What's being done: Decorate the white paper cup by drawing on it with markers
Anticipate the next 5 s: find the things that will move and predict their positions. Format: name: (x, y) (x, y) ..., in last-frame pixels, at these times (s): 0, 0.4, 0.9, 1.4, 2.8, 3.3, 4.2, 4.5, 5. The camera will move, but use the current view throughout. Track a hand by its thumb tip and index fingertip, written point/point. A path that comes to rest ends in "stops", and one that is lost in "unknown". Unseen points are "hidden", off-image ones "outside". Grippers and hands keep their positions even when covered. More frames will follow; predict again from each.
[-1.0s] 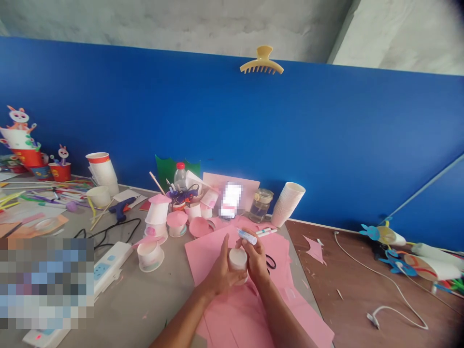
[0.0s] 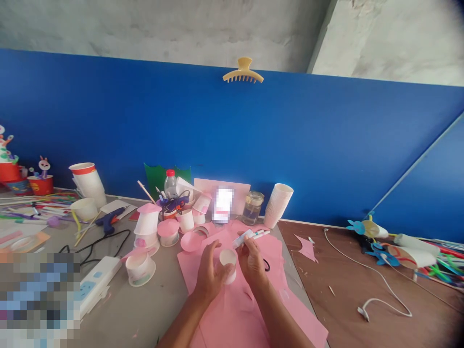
glue stick: (243, 239) (226, 248) (222, 250) (218, 248) stops
left hand: (228, 261)/(219, 243) (215, 254)/(212, 244) (212, 252)/(213, 250) (210, 249)/(211, 249) (207, 248)/(211, 247) (208, 248)/(212, 248) (213, 252)/(215, 251) stops
right hand: (245, 233)/(240, 235) (224, 252)/(226, 246) (235, 236)/(228, 241) (225, 247)/(229, 249) (228, 249)/(229, 252) (230, 253)/(227, 252) (232, 249)/(232, 248) (230, 252)/(231, 255) (226, 249)/(230, 258)

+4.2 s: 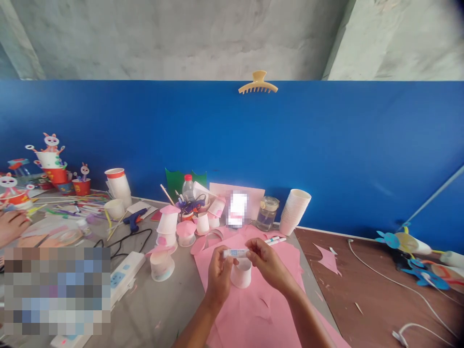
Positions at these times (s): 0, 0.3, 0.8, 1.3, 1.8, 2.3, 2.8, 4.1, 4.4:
glue stick: (236, 253) (234, 252) (232, 252) (235, 255) (236, 256) (235, 255) (256, 236) (250, 247) (250, 246)
left hand: (229, 253)/(230, 253) (227, 253)/(228, 253) (226, 251)/(229, 253) (230, 254)/(231, 255) (232, 254)/(232, 257) (231, 253)/(232, 259) (230, 256)/(223, 241) unknown
right hand: (248, 252)/(247, 251) (245, 255)/(246, 258) (242, 252)/(245, 261) (245, 245)/(250, 268) (246, 243)/(250, 268) (246, 244)/(240, 251) (262, 235)/(262, 241) (249, 241)/(245, 247) (248, 242)/(246, 247)

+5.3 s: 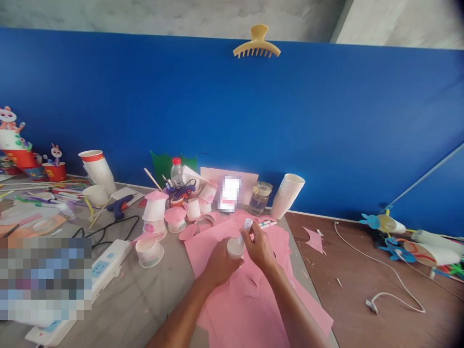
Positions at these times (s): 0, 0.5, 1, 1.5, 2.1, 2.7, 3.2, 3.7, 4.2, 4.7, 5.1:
glue stick: (245, 230) (242, 232) (242, 231) (246, 232) (234, 236) (245, 232) (238, 233) (236, 240) (243, 234) (239, 231) (236, 237)
left hand: (242, 259)/(237, 249) (245, 259)/(240, 249) (243, 258)/(239, 249) (242, 260)/(239, 249) (240, 259)/(242, 252) (242, 260)/(240, 253) (243, 258)/(242, 254) (243, 262)/(242, 259) (245, 261)/(241, 255) (244, 262)/(241, 257) (242, 263)/(242, 260)
right hand: (242, 228)/(247, 234) (239, 233)/(246, 241) (241, 230)/(240, 229) (244, 234)/(249, 239) (231, 238)/(236, 244) (242, 234)/(248, 241) (235, 234)/(236, 236) (235, 242)/(241, 249) (243, 239)/(248, 245) (237, 235)/(239, 239) (236, 241)/(240, 246)

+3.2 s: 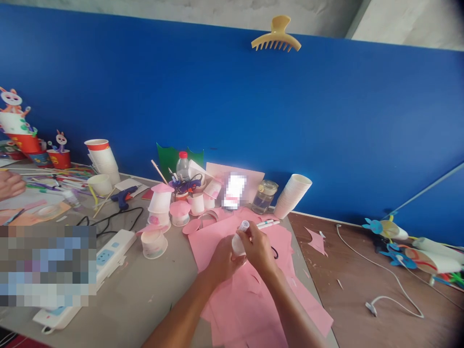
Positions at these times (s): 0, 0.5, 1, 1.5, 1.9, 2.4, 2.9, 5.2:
right hand: (240, 231)/(241, 233) (241, 239)/(246, 245) (248, 235)/(253, 242) (242, 232)/(244, 236) (241, 237)/(245, 243) (243, 240)/(248, 245) (246, 239)/(251, 245) unknown

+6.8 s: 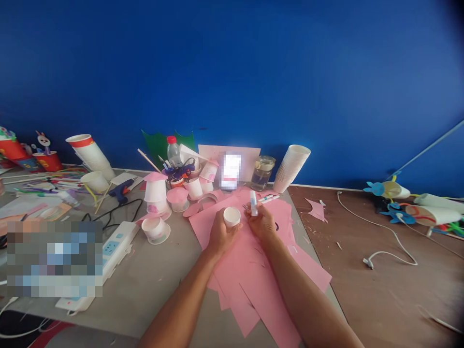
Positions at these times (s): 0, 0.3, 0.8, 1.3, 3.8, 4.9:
white paper cup: (231, 217) (232, 218) (234, 220) (234, 220) (233, 219) (243, 232)
glue stick: (253, 203) (246, 204) (242, 206) (244, 209) hidden (243, 206)
pink paper circle: (191, 210) (191, 210) (191, 210) (191, 210) (236, 202) (245, 221)
left hand: (239, 224)/(232, 212) (239, 224)/(232, 212) (241, 226)/(234, 213) (240, 226)/(232, 213) (240, 223)/(235, 216) (242, 236)/(244, 221)
right hand: (255, 204)/(257, 206) (243, 210)/(245, 203) (241, 212)/(242, 208) (242, 214)/(241, 211) (237, 203)/(236, 198) (252, 215)/(252, 212)

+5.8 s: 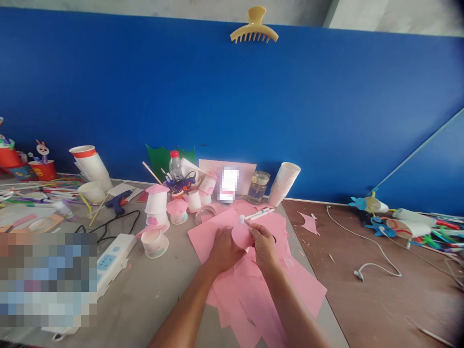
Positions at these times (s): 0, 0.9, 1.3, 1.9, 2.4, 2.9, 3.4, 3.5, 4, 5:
right hand: (251, 229)/(250, 227) (253, 223)/(250, 225) (234, 238)/(231, 228) (236, 235)/(229, 231) (236, 234)/(230, 232) (237, 234)/(230, 231) (236, 235)/(230, 232) (237, 236)/(231, 231) (247, 231)/(241, 224) (237, 234)/(231, 231)

